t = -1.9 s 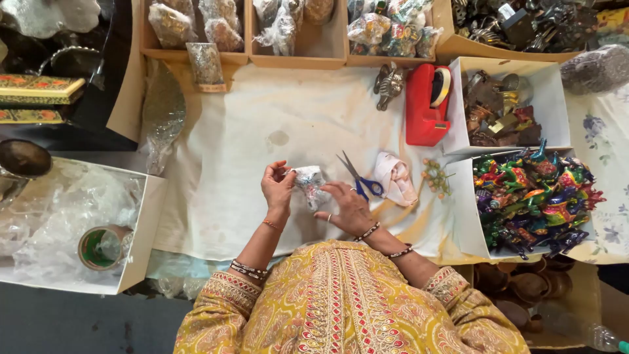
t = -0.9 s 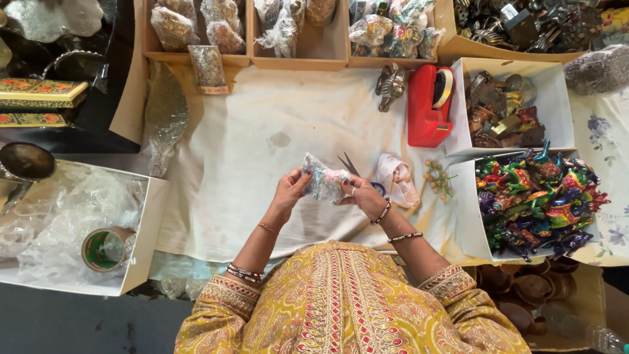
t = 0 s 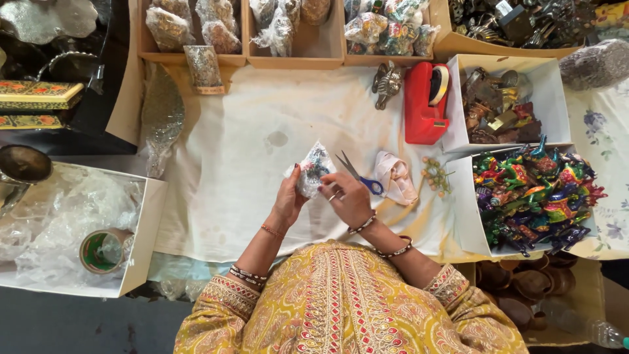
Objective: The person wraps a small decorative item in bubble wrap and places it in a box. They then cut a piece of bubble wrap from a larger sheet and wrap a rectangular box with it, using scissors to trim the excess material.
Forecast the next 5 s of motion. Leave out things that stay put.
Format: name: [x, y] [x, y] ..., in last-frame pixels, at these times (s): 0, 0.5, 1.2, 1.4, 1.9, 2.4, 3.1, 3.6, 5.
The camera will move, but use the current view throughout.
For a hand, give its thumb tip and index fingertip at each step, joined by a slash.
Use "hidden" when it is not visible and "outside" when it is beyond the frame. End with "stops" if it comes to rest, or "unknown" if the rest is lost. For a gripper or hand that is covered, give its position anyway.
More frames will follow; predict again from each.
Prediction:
small bubble-wrapped colorful figurine: [314, 170] [317, 182] [320, 178] [320, 179] [324, 180] [325, 181] stops
left hand: [296, 166]/[312, 168] [311, 174]/[315, 173] [314, 174]/[316, 169] [318, 182]/[315, 166] stops
right hand: [321, 188]/[323, 180] [330, 175]/[333, 157] [330, 194]/[333, 180] [329, 196]/[332, 182] [325, 180]/[333, 162] [326, 178]/[333, 164] [366, 164]/[367, 160] [442, 117]/[446, 119] [439, 130]/[439, 135]

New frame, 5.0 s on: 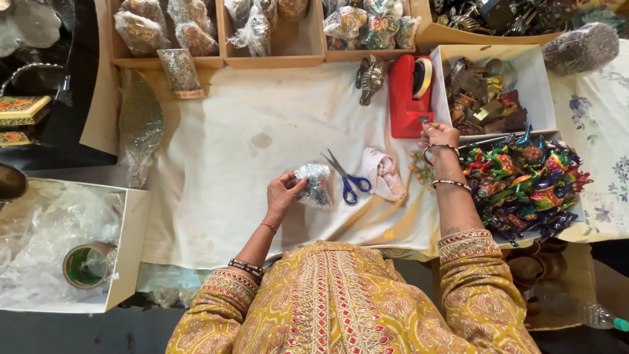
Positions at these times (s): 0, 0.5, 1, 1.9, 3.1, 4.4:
small bubble-wrapped colorful figurine: [313, 184] [314, 184] [315, 184] [311, 185] [309, 179] [304, 173]
strip of clear tape: [425, 118] [425, 122] [406, 139] [316, 171] [329, 174] hidden
left hand: [305, 180]/[301, 175] [306, 179]/[301, 175] [306, 180]/[302, 175] [306, 181]/[302, 175] [299, 178]/[297, 171] [306, 196]/[292, 165]
right hand: [424, 121]/[425, 126] [427, 123]/[431, 126] [405, 134]/[407, 135] [309, 175]/[318, 169] [336, 172]/[337, 168] [317, 180]/[319, 182]

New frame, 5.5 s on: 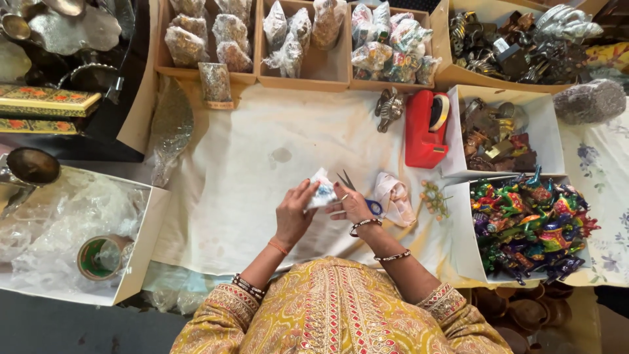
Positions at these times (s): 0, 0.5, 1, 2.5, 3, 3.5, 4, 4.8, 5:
small bubble-wrapped colorful figurine: [320, 191] [336, 162] [429, 33] [416, 13] [407, 13] stops
pale pink cloth: [394, 199] [394, 199] [394, 199] [394, 199] [394, 199] [394, 199] [394, 199] [394, 199] [369, 182]
left hand: [317, 205]/[317, 181] [305, 188]/[292, 162] [294, 176]/[290, 160] [294, 178]/[292, 162] [291, 175]/[289, 160] [293, 177]/[291, 164] [293, 188]/[291, 174] [314, 264]/[318, 239] [323, 271]/[323, 246]
right hand: [339, 184]/[328, 187] [352, 172]/[348, 167] [439, 47]/[446, 32] [427, 18]/[428, 13] [357, 95]/[356, 93] [346, 228]/[343, 210] [344, 234]/[342, 220] [344, 241]/[340, 230] [360, 204]/[354, 190]

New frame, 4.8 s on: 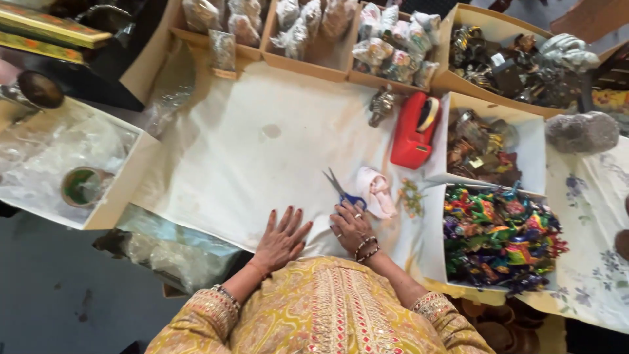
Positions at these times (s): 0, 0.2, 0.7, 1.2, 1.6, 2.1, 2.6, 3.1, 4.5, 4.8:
pale pink cloth: [376, 192] [368, 178] [362, 168] [357, 172] [360, 178] [362, 183] [368, 188] [368, 184] [359, 175] [358, 174]
left hand: [302, 244]/[310, 220] [310, 251]/[314, 227] [323, 254]/[318, 229] [328, 244]/[318, 223] [267, 199]/[256, 179] [249, 199]/[242, 181] [90, 52]/[33, 37] [256, 198]/[253, 173] [222, 256]/[222, 255] [226, 258]/[227, 256]
right hand: [334, 227]/[333, 217] [355, 194]/[352, 179] [362, 178]/[358, 169] [355, 191]/[349, 178] [356, 198]/[351, 184] [355, 202]/[354, 185] [357, 207]/[359, 189] [357, 200]/[358, 184] [353, 190]/[354, 175] [353, 189]/[354, 173]

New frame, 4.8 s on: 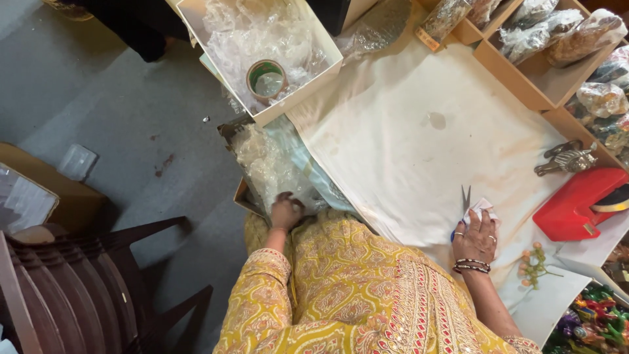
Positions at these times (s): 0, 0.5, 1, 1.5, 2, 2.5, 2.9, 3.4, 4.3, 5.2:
crumpled bubble wrap sheet: [287, 187] [295, 194] [268, 185] [284, 202] [305, 192] [271, 196] [268, 204] [272, 217] [229, 218] [277, 220]
thin translucent plastic wrap piece: hidden hidden hidden [335, 203] [351, 171] [359, 179] [355, 182] [360, 216] [312, 220] hidden
left hand: [300, 205]/[301, 204] [300, 208]/[306, 204] [271, 184]/[274, 180] [335, 198]/[339, 194] [304, 200]/[305, 180] [272, 176]/[273, 179] [272, 184]/[272, 187] [272, 199]/[272, 199] [218, 205]/[223, 202] [264, 183]/[286, 195]
right hand: [461, 224]/[473, 210] [459, 224]/[471, 210] [451, 207]/[463, 197] [348, 209]/[343, 177] [358, 176]/[356, 178] [370, 170]/[369, 184] [368, 180]/[364, 190] [371, 208]/[370, 215] [317, 223]/[315, 226] [286, 215]/[282, 214]

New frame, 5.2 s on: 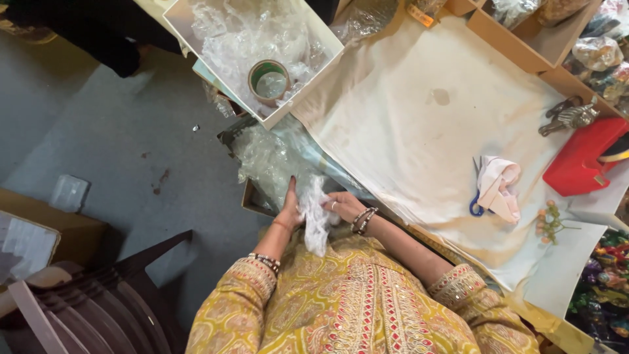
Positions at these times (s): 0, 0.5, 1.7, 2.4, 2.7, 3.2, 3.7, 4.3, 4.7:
crumpled bubble wrap sheet: [313, 211] [327, 212] [422, 178] [462, 152] [417, 145] [358, 142] [280, 145] [335, 185] [283, 183]
thin translucent plastic wrap piece: hidden hidden hidden hidden [470, 182] [467, 179] [450, 166] hidden hidden
left hand: [294, 178]/[317, 186] [303, 164]/[307, 164] [402, 174]/[405, 163] [466, 156]/[472, 147] [416, 127]/[426, 119] [338, 127]/[352, 111] [288, 148]/[292, 132] [348, 191]/[338, 173] [288, 160]/[281, 155]
right hand: [325, 204]/[320, 204] [350, 225]/[352, 231] [476, 199]/[472, 188] [487, 197]/[509, 165] [501, 186]/[498, 178] [518, 168]/[519, 165] [481, 169]/[481, 163] [367, 183]/[363, 175] [394, 191]/[389, 187]

